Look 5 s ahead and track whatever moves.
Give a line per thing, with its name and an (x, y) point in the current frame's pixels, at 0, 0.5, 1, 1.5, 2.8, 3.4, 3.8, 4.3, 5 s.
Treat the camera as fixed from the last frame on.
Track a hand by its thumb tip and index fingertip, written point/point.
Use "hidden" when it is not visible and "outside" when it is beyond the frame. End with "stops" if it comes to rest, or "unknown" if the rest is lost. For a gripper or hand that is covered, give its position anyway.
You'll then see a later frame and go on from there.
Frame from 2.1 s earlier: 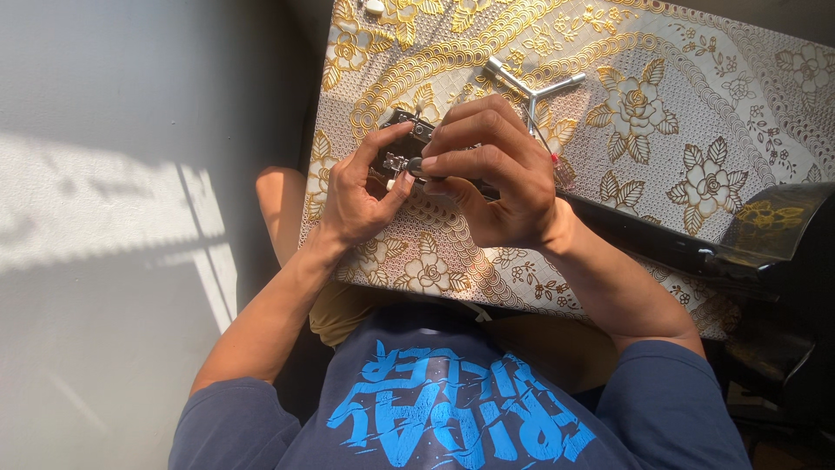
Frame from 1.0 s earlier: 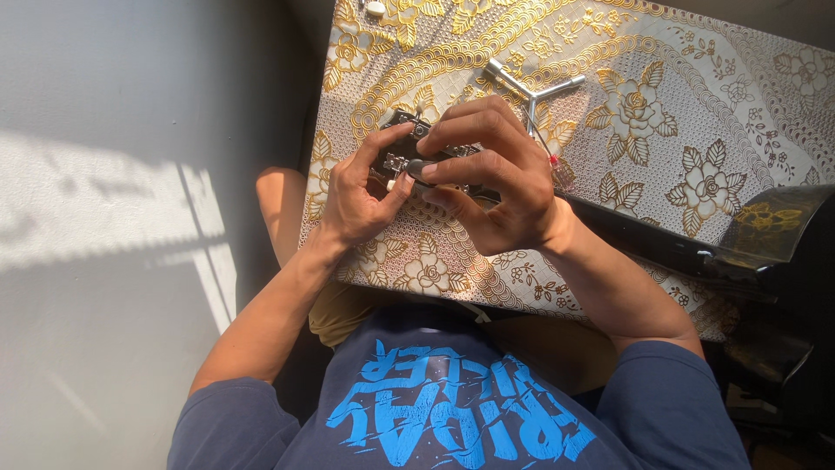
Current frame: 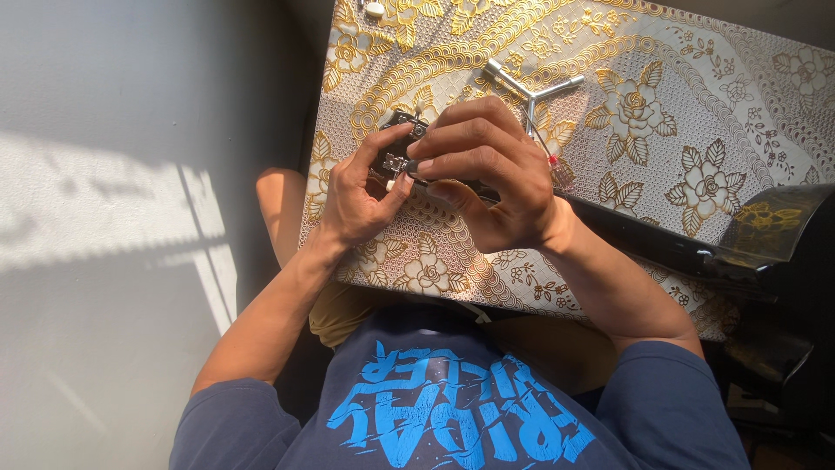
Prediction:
black-handled screwdriver: (412, 168) (412, 166) (415, 169) (416, 168) (411, 175) (598, 125) (617, 141) stops
left hand: (410, 176)/(407, 131) (410, 176)/(407, 130) (410, 176)/(407, 131) (411, 176)/(408, 131) (411, 177)/(408, 132) (411, 174)/(408, 130) (408, 175)/(406, 132) (390, 203)/(407, 131) (386, 180)/(389, 126)
right hand: (432, 183)/(424, 172) (426, 189)/(423, 169) (427, 191)/(427, 171) (421, 186)/(427, 176) (436, 174)/(422, 175) (582, 120)/(582, 115) (443, 178)/(430, 185) (409, 174)/(405, 175) (404, 172)/(405, 176)

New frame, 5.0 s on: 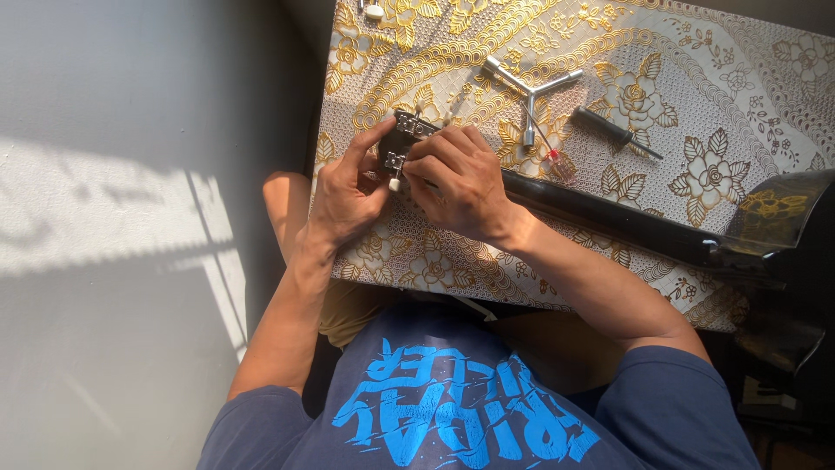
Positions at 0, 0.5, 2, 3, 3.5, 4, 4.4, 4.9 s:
tuning peg with white knob: (394, 181) (394, 181) (394, 181) (423, 88) (441, 30) (374, 22) (374, 24) (371, 18)
left hand: (388, 177)/(389, 123) (360, 138)/(353, 130) (345, 26)/(349, 31) (357, 83)/(359, 78) (327, 51)/(337, 48) outside (325, 9)/outside (336, 12)/outside
right hand: (405, 168)/(406, 172) (436, 128)/(436, 128) (383, 13)/(388, 16) (399, 186)/(395, 181) (438, 42)/(446, 37) (377, 29)/(384, 21) (381, 29)/(386, 26) (383, 19)/(383, 16)

